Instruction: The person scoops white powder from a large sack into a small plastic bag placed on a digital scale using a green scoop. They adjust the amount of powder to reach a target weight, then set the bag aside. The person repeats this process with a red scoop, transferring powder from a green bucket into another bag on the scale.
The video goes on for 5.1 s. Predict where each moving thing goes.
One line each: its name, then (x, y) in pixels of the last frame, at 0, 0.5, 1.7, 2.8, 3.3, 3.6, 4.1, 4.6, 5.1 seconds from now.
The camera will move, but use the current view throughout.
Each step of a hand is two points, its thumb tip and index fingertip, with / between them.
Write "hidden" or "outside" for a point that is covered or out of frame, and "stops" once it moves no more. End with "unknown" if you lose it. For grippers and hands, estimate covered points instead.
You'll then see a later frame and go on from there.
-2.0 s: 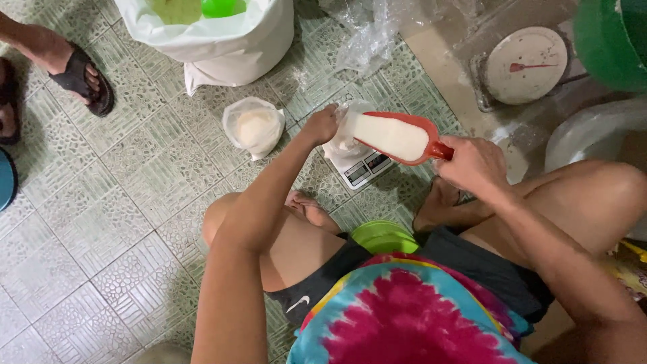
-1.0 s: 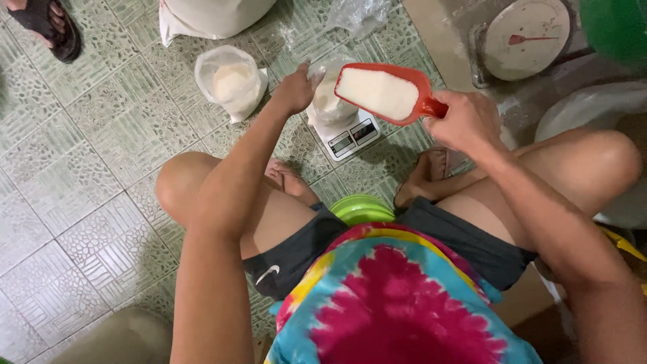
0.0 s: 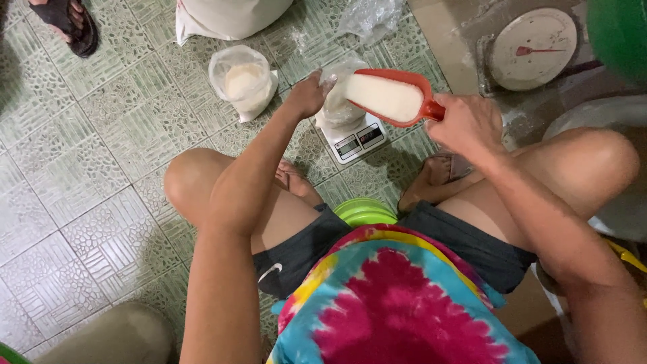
red scoop: (390, 97) (395, 93) (391, 93) (395, 91) (399, 88) (520, 66) outside hidden hidden
left hand: (332, 76)/(321, 69) (334, 76)/(317, 65) (337, 78)/(318, 62) (335, 77)/(318, 67) (334, 80)/(317, 63) (315, 78)/(298, 66) (302, 72)/(287, 64) (309, 63)/(297, 59) (314, 18)/(296, 6)
right hand: (430, 124)/(434, 101) (431, 119)/(441, 95) (428, 117)/(437, 99) (433, 120)/(442, 95) (444, 122)/(448, 102) (564, 140)/(577, 112) outside (565, 75)/(563, 64) (337, 90)/(342, 97)

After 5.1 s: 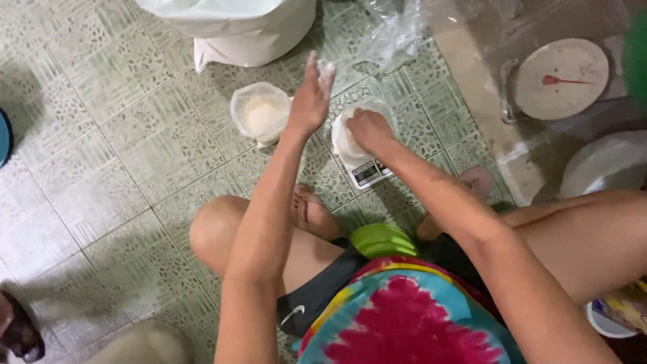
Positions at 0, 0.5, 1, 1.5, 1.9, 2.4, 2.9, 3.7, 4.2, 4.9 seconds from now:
left hand: (333, 69)/(314, 51) (333, 69)/(317, 56) (327, 83)/(310, 64) (329, 90)/(313, 72) (332, 89)/(316, 69) (325, 90)/(306, 73) (330, 89)/(312, 70) (337, 79)/(316, 59) (338, 82)/(316, 61) (337, 87)/(317, 66)
right hand: (352, 123)/(356, 127) (370, 130)/(363, 129) (380, 121)/(368, 118) (372, 119)/(364, 116) (427, 114)/(425, 107) unknown

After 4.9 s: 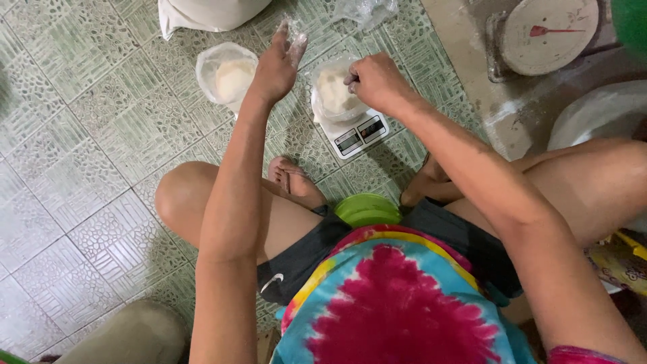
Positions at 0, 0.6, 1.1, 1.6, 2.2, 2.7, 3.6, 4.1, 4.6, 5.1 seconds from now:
small clear bag of powder: (338, 89) (338, 89) (338, 89) (340, 88) (328, 64) (305, 19) (302, 24) stops
small clear bag of powder: (228, 76) (228, 76) (228, 76) (228, 76) (228, 76) (228, 76) (279, 86) (339, 84) (339, 89) (335, 88)
left hand: (305, 43)/(283, 22) (311, 73)/(301, 56) (307, 96)/(303, 73) (322, 99)/(321, 82) (305, 79)/(307, 43) (281, 39)/outside (255, 114)/(259, 78) (310, 106)/(320, 76) (312, 108)/(319, 80) (294, 85)/(293, 81)
right hand: (351, 89)/(345, 83) outside outside outside/(640, 61) (357, 52)/(371, 73) (332, 12)/(349, 35) (316, 76)/(325, 86) (374, 76)/(381, 92) (371, 84)/(379, 103) (356, 63)/(374, 54)

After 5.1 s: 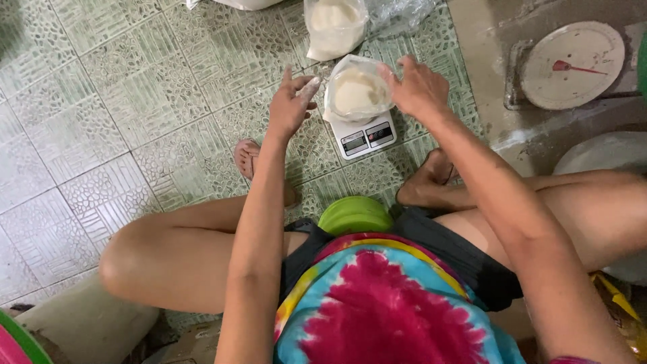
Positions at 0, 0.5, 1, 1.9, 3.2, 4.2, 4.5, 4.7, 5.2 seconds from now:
small clear bag of powder: (335, 24) (335, 24) (335, 24) (326, 13) (356, 95) (360, 89) stops
small clear bag of powder: (357, 91) (358, 89) (287, 92) (144, 61) stops
left hand: (316, 80)/(315, 76) (339, 88)/(339, 83) (265, 96)/(274, 70) (218, 62)/(209, 39) (335, 118)/(332, 87) (336, 85)/(301, 59) (337, 83)/(303, 56) (340, 84)/(307, 58) (341, 97)/(334, 88)
right hand: (382, 69)/(401, 63) (381, 71)/(398, 77) (345, 67)/(356, 98) (346, 16)/(348, 14) (371, 68)/(377, 76) (405, 46)/(398, 42) (405, 50)/(396, 46) (404, 53)/(392, 47) (399, 55)/(392, 53)

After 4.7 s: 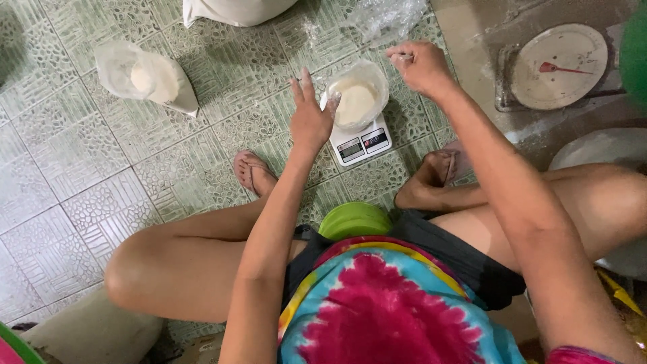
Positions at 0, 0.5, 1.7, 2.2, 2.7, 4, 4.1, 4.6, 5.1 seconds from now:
red scoop: hidden hidden hidden (644, 196) (644, 196) (644, 196) (644, 196) (644, 196) (531, 208)
small clear bag of powder: (356, 96) (359, 99) (210, 76) stops
clear plastic bag: hidden hidden (391, 22) (459, 63) (547, 70) (592, 101) (619, 111) outside outside
white sack of white granules: (604, 149) (604, 149) (604, 149) (604, 149) (604, 149) outside outside (574, 225) (553, 213)
left hand: (336, 93)/(303, 70) (338, 105)/(331, 97) (203, 91)/(217, 108) (431, 63)/(446, 66) (490, 63)/(534, 36) (537, 103)/(600, 44) (556, 112)/(632, 53) (634, 188)/outside (611, 187)/outside
right hand: (397, 62)/(385, 56) (392, 64)/(385, 62) (413, 7)/outside (484, 49)/(485, 41) (587, 108)/(570, 91) (597, 222)/(590, 225) (572, 218)/(567, 226) (454, 219)/(455, 221) (515, 232)/(505, 246)

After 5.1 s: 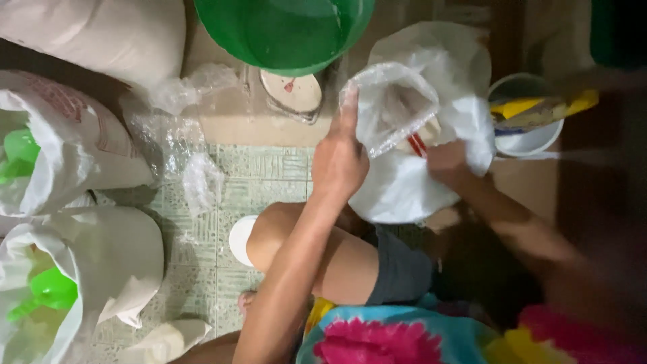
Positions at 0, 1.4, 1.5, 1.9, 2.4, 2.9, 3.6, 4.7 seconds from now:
red scoop: (409, 131) (420, 136) (420, 137) (414, 114) (419, 118) (420, 138) (452, 151) (442, 160)
clear plastic bag: (389, 109) (386, 114) (385, 117) (393, 138) (389, 139) (368, 129) (390, 144) (388, 148)
left hand: (355, 145)/(350, 85) (361, 150)/(344, 98) (361, 150)/(345, 102) (367, 164)/(368, 146) (359, 153)/(356, 140) (349, 145)/(345, 145) (374, 156)/(360, 130) (366, 170)/(360, 137)
right hand: (429, 150)/(437, 165) (415, 150)/(429, 143) (413, 147)/(429, 140) (416, 116)/(419, 117) (419, 147)/(422, 144) (422, 171)/(432, 166) (469, 190)/(484, 176) (453, 192)/(463, 191)

